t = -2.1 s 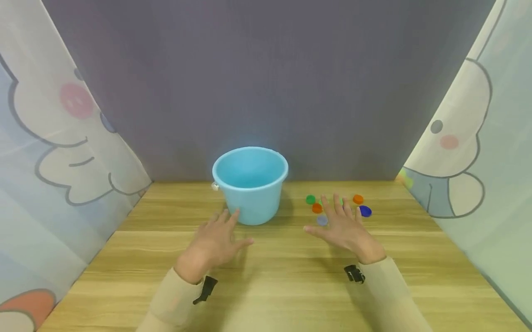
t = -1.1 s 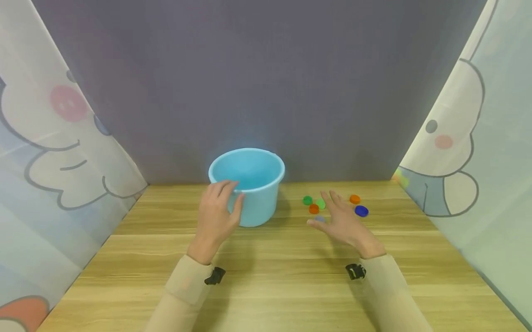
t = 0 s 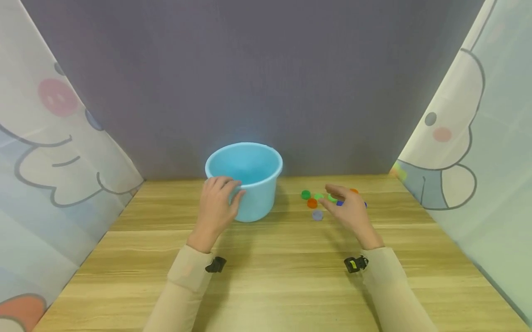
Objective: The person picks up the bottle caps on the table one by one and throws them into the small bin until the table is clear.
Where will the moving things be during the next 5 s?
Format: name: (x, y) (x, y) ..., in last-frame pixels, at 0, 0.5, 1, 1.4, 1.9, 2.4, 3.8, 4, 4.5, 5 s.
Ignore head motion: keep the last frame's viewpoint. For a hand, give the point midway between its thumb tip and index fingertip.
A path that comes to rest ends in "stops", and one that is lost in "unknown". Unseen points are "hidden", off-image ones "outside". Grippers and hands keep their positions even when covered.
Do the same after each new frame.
light blue plastic bucket: (245, 181) (245, 182) (246, 185) (247, 186) (249, 188) (251, 189) (257, 192) stops
left hand: (240, 189) (236, 190) (237, 195) (240, 198) (241, 201) (242, 204) (242, 208) (242, 208) (243, 210) (247, 211)
right hand: (324, 195) (323, 196) (320, 200) (319, 204) (319, 207) (317, 211) (315, 221) (315, 221) (317, 215) (320, 211)

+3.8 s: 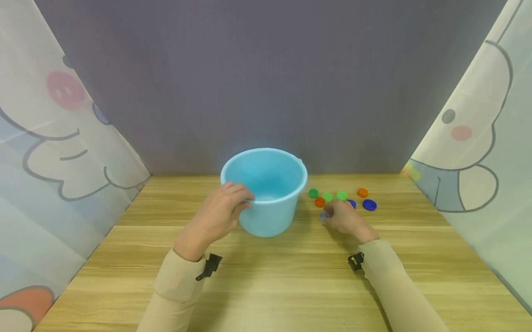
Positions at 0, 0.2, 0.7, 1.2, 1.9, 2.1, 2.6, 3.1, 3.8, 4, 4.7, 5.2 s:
pale blue bottle cap: (324, 217) (324, 216) (325, 214) (327, 209) (329, 204) (329, 203) (329, 202) (329, 201) (329, 199) (328, 199) (327, 195) (328, 191)
right hand: (324, 221) (323, 221) (326, 215) (329, 210) (331, 205) (331, 204) (332, 203) (331, 202) (331, 201) (331, 200) (329, 196) (331, 191)

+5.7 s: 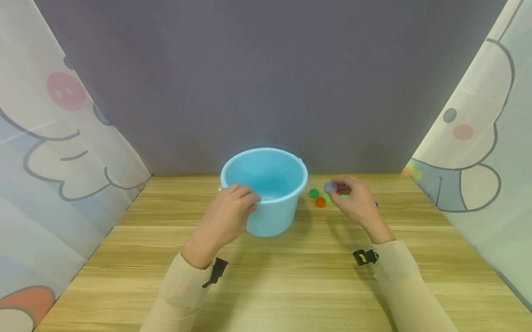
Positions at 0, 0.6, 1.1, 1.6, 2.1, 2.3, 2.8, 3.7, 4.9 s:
pale blue bottle cap: (330, 187) (331, 185) (330, 183) (329, 184) (328, 183) (326, 181) (314, 176) (299, 173) hidden
right hand: (333, 188) (333, 185) (333, 184) (332, 185) (330, 184) (327, 182) (316, 177) (300, 174) (302, 175)

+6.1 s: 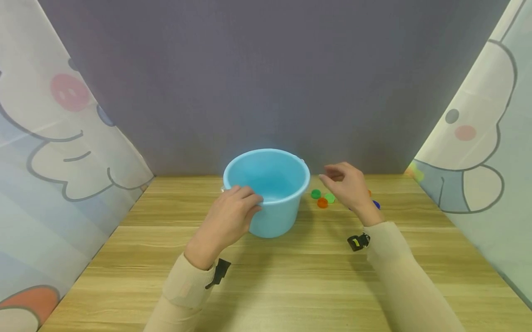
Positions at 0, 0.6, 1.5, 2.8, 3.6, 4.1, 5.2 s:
dark blue bottle cap: hidden (352, 208) (352, 208) (351, 205) (348, 201) (345, 195) (334, 187)
right hand: (325, 174) (335, 178) (348, 193) (356, 211) (350, 204) (346, 197) (336, 188)

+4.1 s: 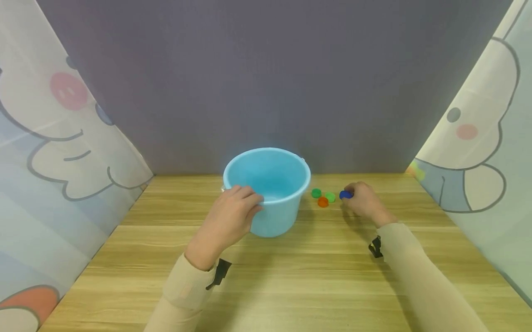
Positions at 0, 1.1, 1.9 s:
dark blue bottle cap: (346, 195) (335, 187) (335, 183)
right hand: (347, 196) (337, 187) (336, 184)

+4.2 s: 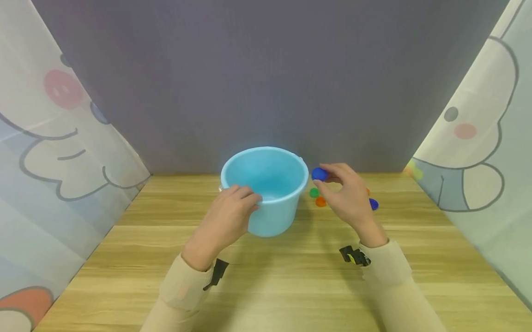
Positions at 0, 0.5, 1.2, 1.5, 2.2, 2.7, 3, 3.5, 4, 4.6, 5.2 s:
dark blue bottle cap: (319, 174) (311, 174) (297, 173) (296, 172) hidden hidden hidden hidden hidden hidden hidden
right hand: (320, 176) (311, 177) (297, 175) (295, 174) (296, 174) (303, 175) (311, 175) (320, 169) (323, 173) (320, 185) (323, 197)

